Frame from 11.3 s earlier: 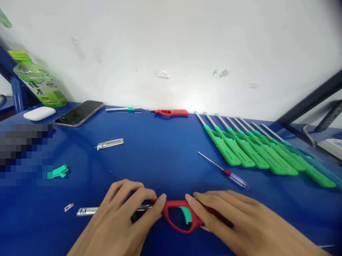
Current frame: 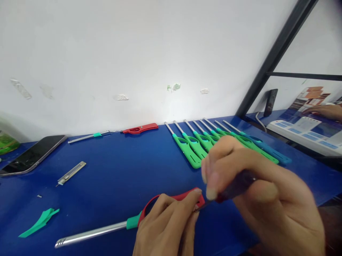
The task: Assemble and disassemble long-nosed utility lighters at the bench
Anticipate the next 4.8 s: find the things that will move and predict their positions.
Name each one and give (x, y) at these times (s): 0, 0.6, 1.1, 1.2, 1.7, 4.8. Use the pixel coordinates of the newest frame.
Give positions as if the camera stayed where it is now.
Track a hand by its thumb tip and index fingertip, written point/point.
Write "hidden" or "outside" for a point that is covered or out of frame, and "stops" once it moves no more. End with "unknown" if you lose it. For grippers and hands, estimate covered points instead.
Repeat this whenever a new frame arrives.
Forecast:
red long-nosed utility lighter: (147, 215) (162, 210) (156, 214) (155, 216) (138, 222) hidden
screwdriver with red and purple handle: (227, 192) (217, 169) (216, 170) (211, 169) (205, 180) (193, 192)
left hand: (190, 209)/(201, 191) (192, 191)/(204, 180) (179, 212)/(186, 196) (178, 210)/(186, 194) (167, 213)/(180, 195) unknown

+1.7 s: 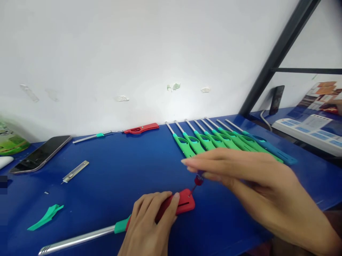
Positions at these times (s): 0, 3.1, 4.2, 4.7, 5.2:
red long-nosed utility lighter: (134, 220) hidden (140, 217) (143, 218) (161, 187)
screwdriver with red and purple handle: (198, 181) (182, 194) (189, 187) (223, 178) (250, 165)
right hand: (208, 168)/(182, 167) (186, 188)/(162, 180) (199, 176)/(179, 181) (229, 165)/(221, 160) (258, 157)/(250, 149)

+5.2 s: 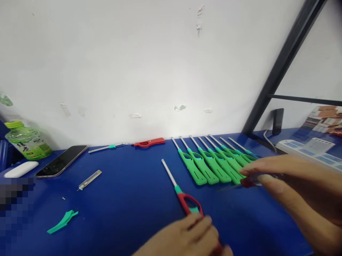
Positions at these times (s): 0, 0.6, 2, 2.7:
red long-nosed utility lighter: (166, 201) (183, 173) stops
screwdriver with red and purple handle: (247, 183) (183, 196) (181, 188) (171, 183)
red upper casing half: (150, 142) (152, 142) (127, 182) (127, 182)
red lower casing half: (150, 144) (152, 144) (143, 209) (132, 217)
right hand: (254, 176)/(246, 169) (184, 199)/(183, 203) (178, 188)/(177, 195) (160, 225)/(150, 212)

